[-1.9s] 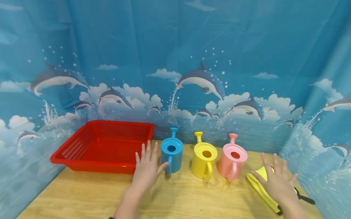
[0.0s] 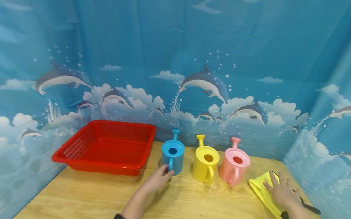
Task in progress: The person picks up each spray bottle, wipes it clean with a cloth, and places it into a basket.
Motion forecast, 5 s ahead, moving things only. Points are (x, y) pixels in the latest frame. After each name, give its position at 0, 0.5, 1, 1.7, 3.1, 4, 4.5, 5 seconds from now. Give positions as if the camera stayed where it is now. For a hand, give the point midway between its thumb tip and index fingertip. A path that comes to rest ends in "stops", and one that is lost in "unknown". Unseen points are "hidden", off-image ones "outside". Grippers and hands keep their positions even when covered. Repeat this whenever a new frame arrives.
blue watering can: (173, 158) (173, 158) (172, 160) (172, 162) (169, 169) (167, 168) (169, 170) (173, 168)
yellow cloth with black trim: (268, 194) (268, 194) (268, 194) (271, 196) hidden (289, 183) (276, 175) (250, 166)
left hand: (172, 170) (171, 172) (172, 172) (170, 168) (163, 159) (154, 156) (151, 156) (154, 158)
right hand: (265, 176) (262, 179) (260, 183) (259, 185) unknown

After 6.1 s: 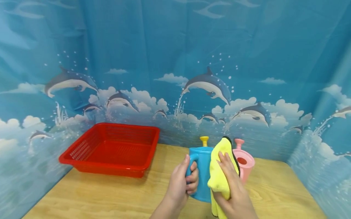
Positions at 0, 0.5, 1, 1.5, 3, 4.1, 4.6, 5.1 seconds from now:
blue watering can: (202, 173) (199, 168) (202, 171) (199, 165) (210, 172) (198, 159) (209, 172) (201, 166)
yellow cloth with black trim: (221, 174) (215, 174) (219, 175) (214, 176) (226, 177) (211, 180) (225, 180) (215, 183)
left hand: (190, 163) (192, 166) (201, 172) (192, 166) (206, 177) (186, 163) (200, 172) (189, 166)
right hand: (215, 175) (208, 176) (212, 173) (205, 176) (222, 165) (205, 173) (221, 164) (213, 167)

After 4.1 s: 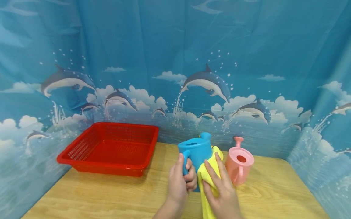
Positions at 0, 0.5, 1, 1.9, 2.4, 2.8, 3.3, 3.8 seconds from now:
blue watering can: (197, 158) (209, 171) (200, 165) (207, 168) (209, 170) (198, 158) (205, 164) (215, 174)
yellow cloth with black trim: (210, 179) (224, 179) (214, 182) (221, 179) (224, 180) (213, 184) (222, 180) (236, 177)
left hand: (185, 162) (199, 171) (188, 165) (189, 165) (189, 165) (173, 156) (179, 160) (189, 167)
right hand: (204, 172) (221, 163) (212, 166) (220, 162) (222, 161) (213, 165) (220, 163) (239, 158)

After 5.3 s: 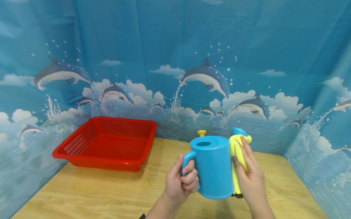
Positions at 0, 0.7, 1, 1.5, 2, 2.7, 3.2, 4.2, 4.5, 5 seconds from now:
blue watering can: (213, 167) (195, 154) (191, 151) (213, 168) (198, 156) (193, 151) (200, 159) (196, 158) (196, 162) (201, 168)
yellow cloth with black trim: (237, 159) (223, 166) (221, 170) (241, 159) (225, 174) (230, 177) (245, 168) (254, 165) (254, 164) (223, 166)
left hand: (181, 165) (162, 154) (158, 152) (180, 164) (168, 156) (165, 155) (181, 165) (198, 184) (199, 185) (208, 196)
right hand: (235, 149) (222, 158) (219, 162) (238, 149) (222, 158) (239, 158) (261, 154) (271, 153) (271, 151) (229, 165)

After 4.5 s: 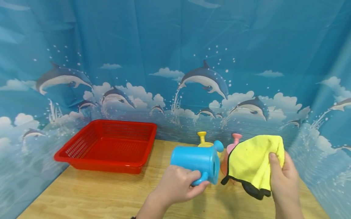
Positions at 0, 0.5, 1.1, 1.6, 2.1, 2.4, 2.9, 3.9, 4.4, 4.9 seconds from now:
blue watering can: (196, 162) (200, 169) (191, 164) (190, 165) (176, 162) (212, 195) (205, 191) (203, 187) (201, 187) (193, 179)
yellow cloth with black trim: (254, 164) (222, 166) (218, 164) (215, 168) (197, 165) (188, 165) (195, 164) (196, 171) (194, 169) (220, 178)
left hand: (199, 186) (208, 196) (207, 195) (207, 197) (203, 193) (206, 197) (201, 193) (200, 195) (194, 191) (194, 191)
right hand: (270, 151) (228, 165) (209, 176) (205, 176) (185, 165) (172, 165) (182, 167) (177, 162) (176, 162) (196, 167)

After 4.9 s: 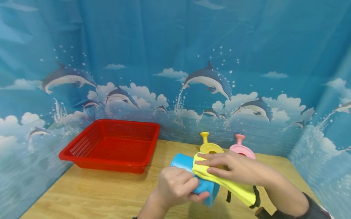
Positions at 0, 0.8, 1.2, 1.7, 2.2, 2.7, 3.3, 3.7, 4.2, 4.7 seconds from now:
blue watering can: (197, 179) (204, 186) (204, 188) (197, 183) (200, 187) (200, 188) (194, 184) (196, 184) (198, 187) (188, 183)
yellow cloth with black trim: (224, 179) (196, 168) (203, 171) (222, 178) (202, 169) (203, 170) (226, 181) (211, 171) (203, 166) (219, 176)
left hand: (198, 191) (201, 197) (197, 193) (194, 193) (196, 198) (192, 197) (189, 196) (191, 201) (189, 202) (177, 193)
right hand: (200, 167) (174, 159) (181, 162) (197, 164) (180, 158) (181, 160) (200, 165) (188, 159) (184, 156) (199, 160)

